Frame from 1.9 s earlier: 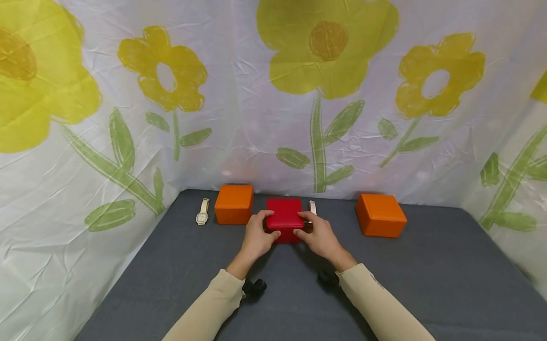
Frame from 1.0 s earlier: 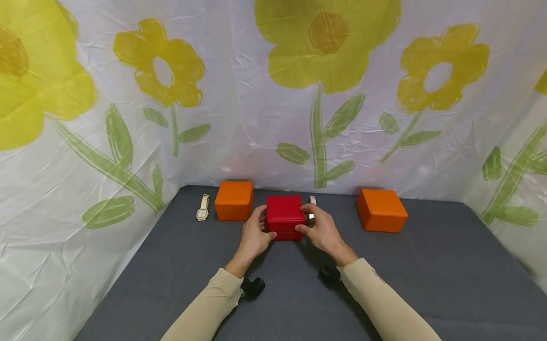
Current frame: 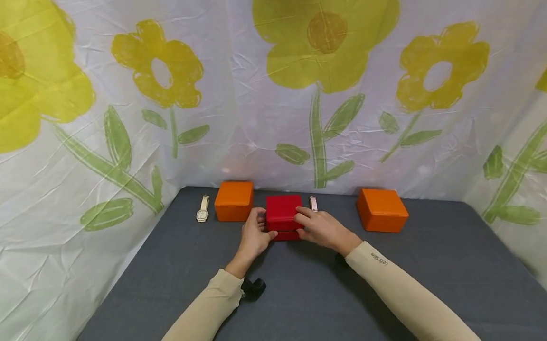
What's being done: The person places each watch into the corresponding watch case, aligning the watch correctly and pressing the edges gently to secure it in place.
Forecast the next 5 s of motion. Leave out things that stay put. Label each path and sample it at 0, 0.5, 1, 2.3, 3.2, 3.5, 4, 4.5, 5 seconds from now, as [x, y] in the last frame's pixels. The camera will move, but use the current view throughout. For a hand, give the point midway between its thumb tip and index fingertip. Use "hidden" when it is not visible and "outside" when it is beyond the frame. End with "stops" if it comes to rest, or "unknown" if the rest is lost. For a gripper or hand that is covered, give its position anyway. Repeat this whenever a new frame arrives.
left hand: [266, 220] [266, 215] [267, 213] [267, 209] [277, 218] [278, 220] [281, 220] [280, 218] [281, 215]
right hand: [292, 226] [292, 214] [291, 197] [289, 179] [307, 202] [308, 212] [308, 213] stops

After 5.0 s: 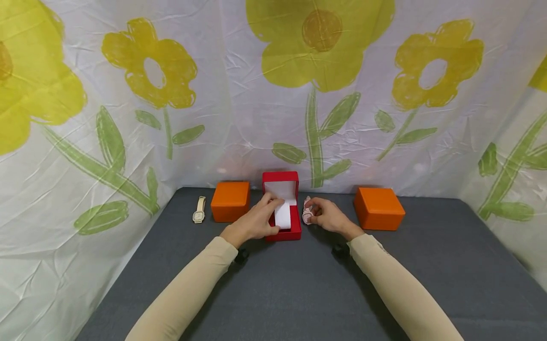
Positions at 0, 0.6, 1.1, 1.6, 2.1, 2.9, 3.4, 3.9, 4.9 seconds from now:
pink watch: [308, 215] [307, 215] [305, 212] [303, 216] [302, 220] [299, 212] [300, 211] stops

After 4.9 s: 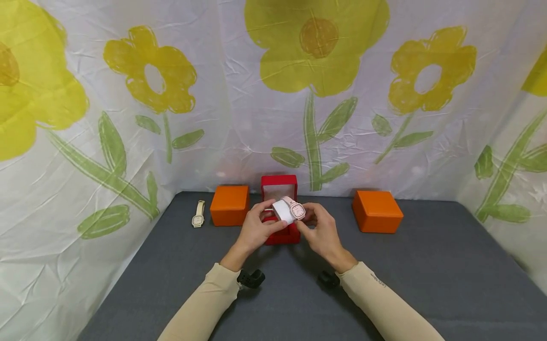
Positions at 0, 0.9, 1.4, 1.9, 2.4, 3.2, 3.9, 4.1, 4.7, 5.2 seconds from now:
white watch cushion: [284, 212] [283, 222] [284, 223] [284, 223] [285, 224] [282, 227] [286, 228] [286, 228] [287, 224] [287, 220]
pink watch: [297, 210] [294, 225] [293, 226] [294, 226] [293, 226] [290, 229] [292, 231] [292, 231] [291, 226] [292, 224]
left hand: [275, 210] [275, 218] [275, 219] [275, 220] [276, 220] [274, 222] [278, 223] [278, 222] [280, 220] [278, 216]
right hand: [293, 214] [288, 222] [289, 223] [289, 224] [290, 224] [288, 227] [285, 230] [284, 230] [287, 224] [287, 223]

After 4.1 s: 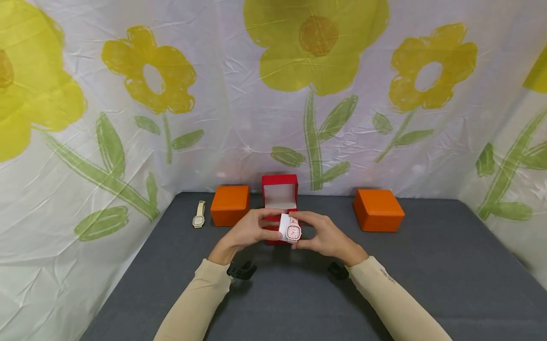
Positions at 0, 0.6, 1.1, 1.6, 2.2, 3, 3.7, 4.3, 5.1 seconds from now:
white watch cushion: [287, 228] [288, 223] [288, 220] [291, 221] [291, 217] [282, 218] [283, 221] stops
pink watch: [293, 231] [292, 226] [293, 224] [294, 219] [292, 214] [282, 214] [283, 216] [283, 220] [283, 221]
left hand: [279, 222] [280, 220] [279, 216] [284, 218] [281, 216] [275, 216] [273, 219] [275, 221] [265, 225]
right hand: [285, 230] [288, 224] [288, 223] [290, 219] [291, 217] [282, 217] [282, 219] [282, 221] [287, 182]

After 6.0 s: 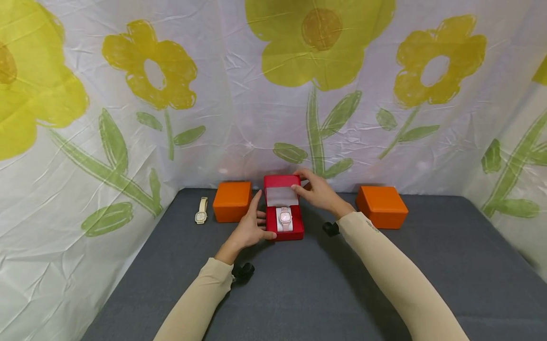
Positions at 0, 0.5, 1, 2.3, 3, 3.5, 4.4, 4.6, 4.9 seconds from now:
red watch box: [284, 212] [284, 214] [284, 215] [284, 218] [285, 217] [297, 210] [307, 203] stops
left hand: [264, 212] [264, 211] [264, 213] [268, 222] [266, 220] [280, 211] [290, 204] [290, 207] [282, 213]
right hand: [288, 182] [289, 188] [289, 197] [291, 224] [292, 214] [304, 206] [314, 200] [316, 201] [315, 206]

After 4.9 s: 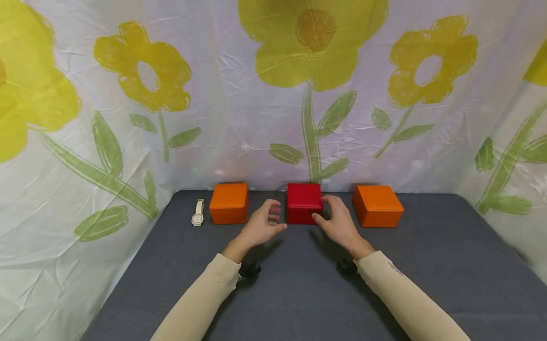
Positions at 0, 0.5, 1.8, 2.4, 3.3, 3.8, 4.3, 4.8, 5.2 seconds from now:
orange watch box: [229, 204] [229, 204] [231, 204] [235, 205] [249, 211] stops
left hand: [279, 214] [250, 217] [218, 204] [224, 206] [237, 214] [233, 216] stops
right hand: [311, 206] [273, 215] [234, 203] [239, 203] [255, 210] [257, 211] [256, 209] [253, 211] [253, 215]

